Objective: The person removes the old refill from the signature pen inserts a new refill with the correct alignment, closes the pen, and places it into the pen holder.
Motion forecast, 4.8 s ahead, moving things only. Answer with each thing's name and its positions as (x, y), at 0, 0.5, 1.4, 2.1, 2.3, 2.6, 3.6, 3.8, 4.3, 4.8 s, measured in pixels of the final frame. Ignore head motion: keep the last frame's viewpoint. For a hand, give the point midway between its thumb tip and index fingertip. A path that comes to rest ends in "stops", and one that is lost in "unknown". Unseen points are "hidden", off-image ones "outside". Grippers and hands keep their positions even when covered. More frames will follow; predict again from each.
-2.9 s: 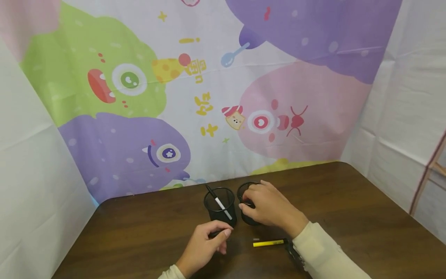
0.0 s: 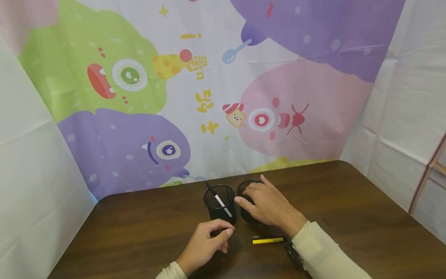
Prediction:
thin pen refill: hidden hidden (244, 174) (242, 177) (242, 180) (242, 182) (247, 193) (250, 193) (247, 199) (249, 201)
right hand: (237, 195) (238, 189) (239, 179) (239, 184) (240, 186) (241, 188) (247, 195) (249, 197) stops

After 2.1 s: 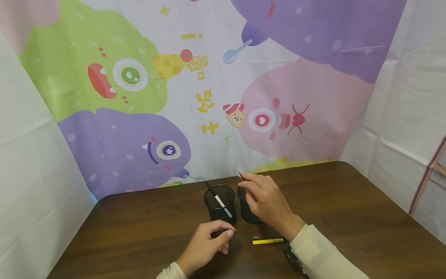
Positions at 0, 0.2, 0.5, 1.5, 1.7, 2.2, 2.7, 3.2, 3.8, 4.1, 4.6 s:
thin pen refill: (242, 177) (242, 180) (243, 182) (248, 193) (250, 194) (248, 200) (249, 201) (251, 201) (247, 215) (247, 219) (245, 223)
right hand: (240, 184) (240, 187) (242, 188) (247, 196) (249, 198) (247, 200) (249, 200) (250, 200) (247, 213) (245, 216) (244, 221)

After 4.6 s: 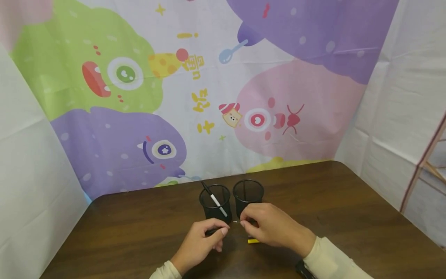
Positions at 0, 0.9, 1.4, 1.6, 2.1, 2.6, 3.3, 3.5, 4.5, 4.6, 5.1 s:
thin pen refill: (240, 222) (238, 225) (236, 227) stops
right hand: (239, 220) (239, 222) (236, 225) (235, 226) (235, 227) (234, 228) (241, 223) (241, 223) (240, 224) stops

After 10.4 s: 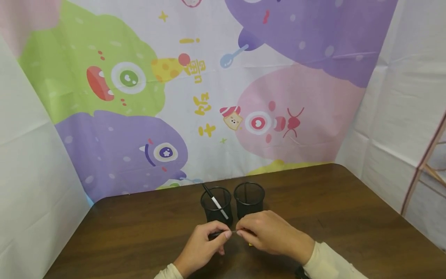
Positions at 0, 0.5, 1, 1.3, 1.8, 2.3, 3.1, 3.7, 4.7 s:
right hand: (235, 229) (235, 230) (234, 231) (234, 231) (235, 229) (238, 229) (244, 230) (250, 238) (255, 240)

